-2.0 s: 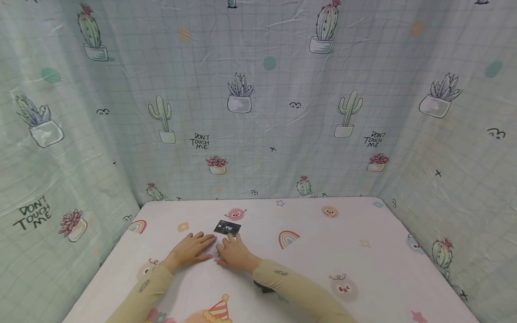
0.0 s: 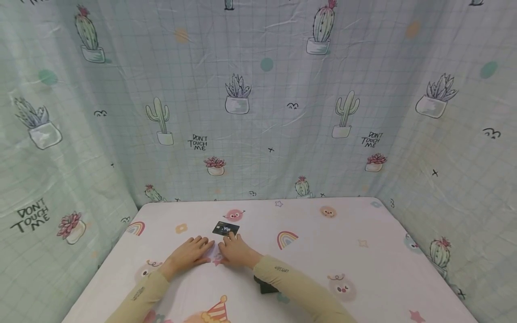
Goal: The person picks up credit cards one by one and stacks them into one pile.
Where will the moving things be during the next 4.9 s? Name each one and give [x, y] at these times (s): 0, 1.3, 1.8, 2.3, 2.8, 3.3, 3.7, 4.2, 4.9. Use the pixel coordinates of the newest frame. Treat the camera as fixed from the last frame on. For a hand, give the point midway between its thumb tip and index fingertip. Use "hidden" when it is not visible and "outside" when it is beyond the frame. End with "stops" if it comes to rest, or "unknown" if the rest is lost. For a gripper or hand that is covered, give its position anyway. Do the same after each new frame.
light purple card: [213, 251] [213, 253] [214, 252] [214, 253] [214, 253] [215, 254] [217, 256] [221, 257] [225, 260]
left hand: [210, 252] [210, 252] [210, 252] [210, 251] [209, 252] [210, 254] [210, 255] [214, 257] [219, 261]
right hand: [219, 255] [217, 253] [217, 253] [219, 252] [220, 253] [221, 254] [222, 255] [226, 257] [232, 262]

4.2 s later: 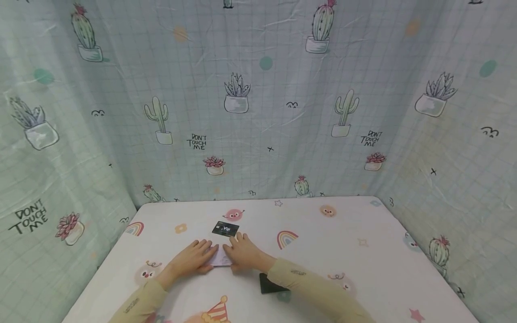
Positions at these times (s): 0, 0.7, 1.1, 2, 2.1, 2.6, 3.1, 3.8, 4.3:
light purple card: [221, 257] [224, 260] [227, 261] [234, 265] [235, 265] [240, 266] [246, 267] [252, 268] [258, 268]
left hand: [213, 258] [218, 261] [220, 262] [226, 266] [227, 266] [232, 268] [238, 269] [241, 272] [246, 273]
right hand: [225, 258] [231, 262] [233, 262] [239, 267] [239, 267] [245, 268] [251, 269] [257, 270] [264, 270]

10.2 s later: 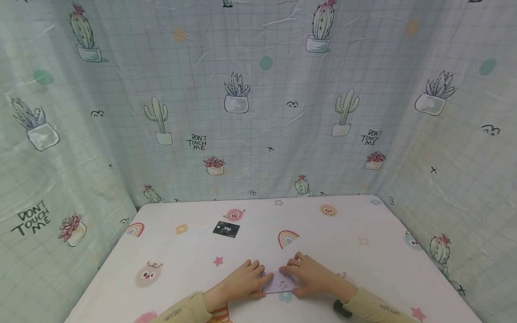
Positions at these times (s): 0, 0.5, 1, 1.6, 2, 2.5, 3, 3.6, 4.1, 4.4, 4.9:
left hand: [268, 287] [268, 288] [266, 289] [259, 284] [251, 279] [242, 275] [235, 269] [227, 263] [221, 257] [217, 254] [215, 246]
right hand: [284, 282] [284, 283] [284, 279] [284, 274] [281, 269] [276, 264] [270, 259] [259, 256] [251, 253] [247, 250] [241, 245]

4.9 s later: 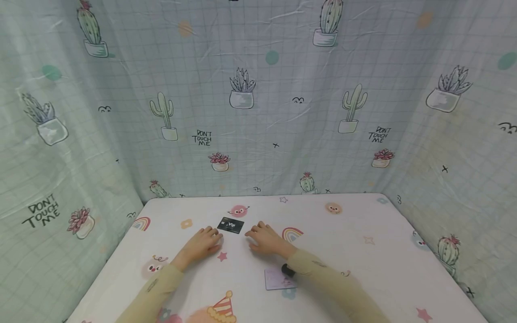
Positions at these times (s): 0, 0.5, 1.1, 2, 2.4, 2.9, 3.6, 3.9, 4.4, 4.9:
left hand: [219, 242] [221, 235] [224, 227] [225, 226] [227, 227] [225, 232] stops
right hand: [245, 242] [243, 236] [239, 232] stops

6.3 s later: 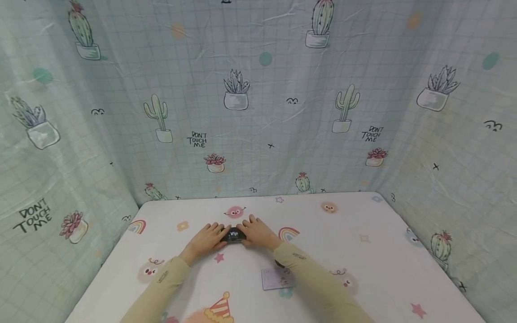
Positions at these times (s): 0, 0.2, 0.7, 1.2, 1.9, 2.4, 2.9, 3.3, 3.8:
black VIP card: [233, 235] [235, 236] [237, 239] [237, 240] [240, 243] [244, 246] [245, 248] [247, 250] [249, 252]
left hand: [226, 236] [227, 238] [229, 240] [230, 241] [233, 244] [235, 248] [238, 251] [239, 254] [240, 256]
right hand: [238, 235] [239, 237] [241, 240] [242, 240] [245, 242] [248, 246] [251, 249] [252, 251] [254, 254]

